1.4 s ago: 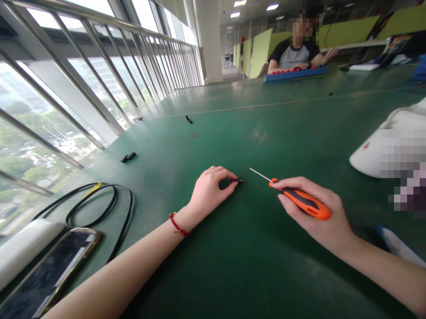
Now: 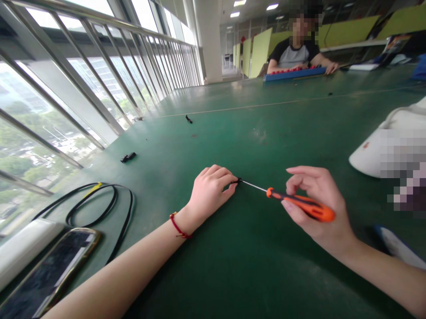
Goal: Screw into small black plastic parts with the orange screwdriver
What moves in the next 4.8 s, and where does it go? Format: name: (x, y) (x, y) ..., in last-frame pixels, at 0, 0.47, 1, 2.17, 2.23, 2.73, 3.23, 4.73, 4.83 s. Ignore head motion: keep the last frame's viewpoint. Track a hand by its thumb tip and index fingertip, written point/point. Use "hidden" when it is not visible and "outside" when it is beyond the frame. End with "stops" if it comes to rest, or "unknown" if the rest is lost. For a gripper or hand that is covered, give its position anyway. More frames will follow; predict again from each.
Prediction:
orange and black screwdriver: (301, 204) (301, 203) (285, 193) (277, 198) (278, 199) (278, 198) (277, 199) (306, 193) (306, 195)
small black plastic part: (236, 181) (236, 179) (234, 178) (142, 158) (140, 159) (139, 165) hidden (238, 173) (238, 174)
left hand: (236, 183)/(237, 183) (233, 181)/(235, 181) (230, 179)/(232, 178) (151, 159)/(147, 159) (145, 161)/(141, 161) (137, 164)/(133, 162) unknown
right hand: (282, 200)/(287, 178) (281, 196)/(275, 194) (270, 193)/(265, 190) (264, 204)/(259, 196) (264, 205)/(259, 196) (264, 207)/(259, 197) (264, 207)/(259, 198) (287, 190)/(279, 193) (287, 191)/(279, 195)

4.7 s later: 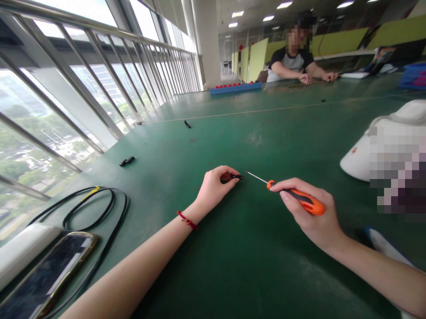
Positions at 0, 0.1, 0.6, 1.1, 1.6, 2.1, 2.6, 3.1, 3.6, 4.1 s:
orange and black screwdriver: (297, 196) (297, 198) (295, 200) (296, 198) (294, 186) (295, 202) (295, 197) (296, 190) (296, 200) (294, 188)
right hand: (279, 193)/(272, 196) (280, 195)/(272, 198) (277, 198)/(270, 202) (278, 191)/(280, 187) (279, 194)/(284, 178) (277, 197)/(279, 185) (278, 195)/(281, 188) (279, 195)/(284, 176) (275, 196)/(278, 187) (279, 194)/(284, 178)

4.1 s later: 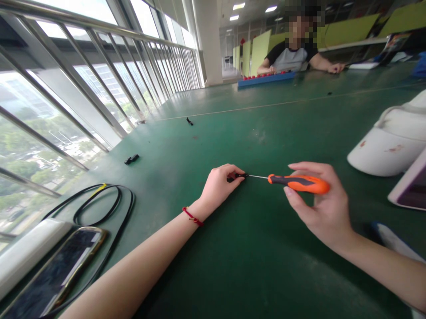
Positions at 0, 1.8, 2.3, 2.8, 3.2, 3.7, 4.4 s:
orange and black screwdriver: (298, 183) (311, 208) (307, 215) (303, 222) (297, 200) (293, 195) outside
right hand: (283, 189)/(288, 172) (296, 207)/(281, 196) unknown

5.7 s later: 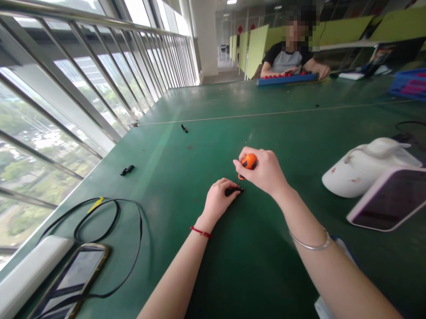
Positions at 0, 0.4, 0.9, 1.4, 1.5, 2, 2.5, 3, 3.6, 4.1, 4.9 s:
orange and black screwdriver: (247, 164) (253, 162) (254, 162) (267, 173) (264, 184) (269, 207) (266, 212) (269, 213) (270, 208) (270, 208) (271, 212)
small black plastic part: (235, 190) (235, 190) (235, 190) (226, 190) (224, 190) (224, 189) (225, 190) stops
left hand: (238, 192)/(239, 191) (238, 192)/(239, 190) (239, 191)/(239, 192) (228, 191)/(232, 190) (227, 191)/(230, 190) (227, 191)/(229, 189) (227, 192)/(229, 191) stops
right hand: (235, 162)/(244, 168) (241, 159)/(250, 165) (242, 159)/(250, 165) (253, 169)/(257, 175) (258, 184)/(257, 183) (258, 205)/(258, 205) (256, 210)/(256, 211) (257, 210)/(259, 212) (259, 206)/(260, 207) (258, 205)/(260, 206) (259, 207)/(263, 197)

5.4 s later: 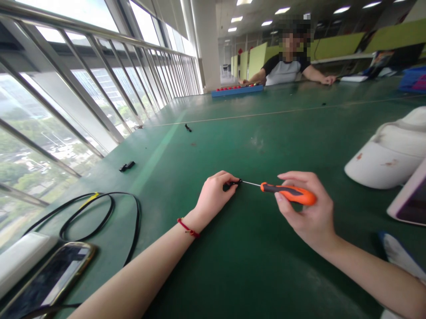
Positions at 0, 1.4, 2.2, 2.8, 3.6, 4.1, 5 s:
orange and black screwdriver: (288, 192) (290, 199) (287, 209) (286, 205) (282, 210) (283, 198) (282, 209)
right hand: (275, 195)/(281, 181) (272, 196)/(280, 180) (270, 203)/(270, 207) (266, 201)/(270, 192) (267, 204)/(271, 189) (269, 204)/(275, 187) (266, 205)/(268, 193)

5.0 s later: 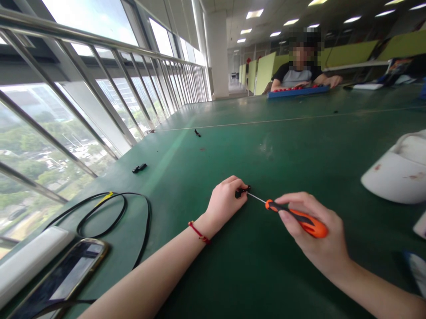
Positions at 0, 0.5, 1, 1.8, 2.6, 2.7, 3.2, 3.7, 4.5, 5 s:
orange and black screwdriver: (296, 218) (309, 204) (287, 196) (279, 199) (277, 200) (277, 201) (277, 201) (301, 198) (296, 200) (296, 196)
small black plastic part: (243, 191) (242, 189) (246, 189) (252, 192) (250, 191) (250, 191) (244, 189) (240, 185) stops
left hand: (242, 194)/(247, 193) (245, 192)/(248, 191) (248, 190)/(248, 190) (252, 193)/(252, 193) (250, 190)/(250, 191) (250, 191)/(250, 190) (245, 188)/(246, 188) (241, 187)/(242, 187) stops
right hand: (278, 213)/(281, 201) (299, 194)/(289, 201) (274, 194)/(269, 195) (270, 205)/(263, 199) (269, 208)/(262, 200) (269, 208)/(262, 201) (269, 208)/(262, 201) (287, 198)/(289, 197) (284, 201)/(284, 199) (284, 203)/(289, 186)

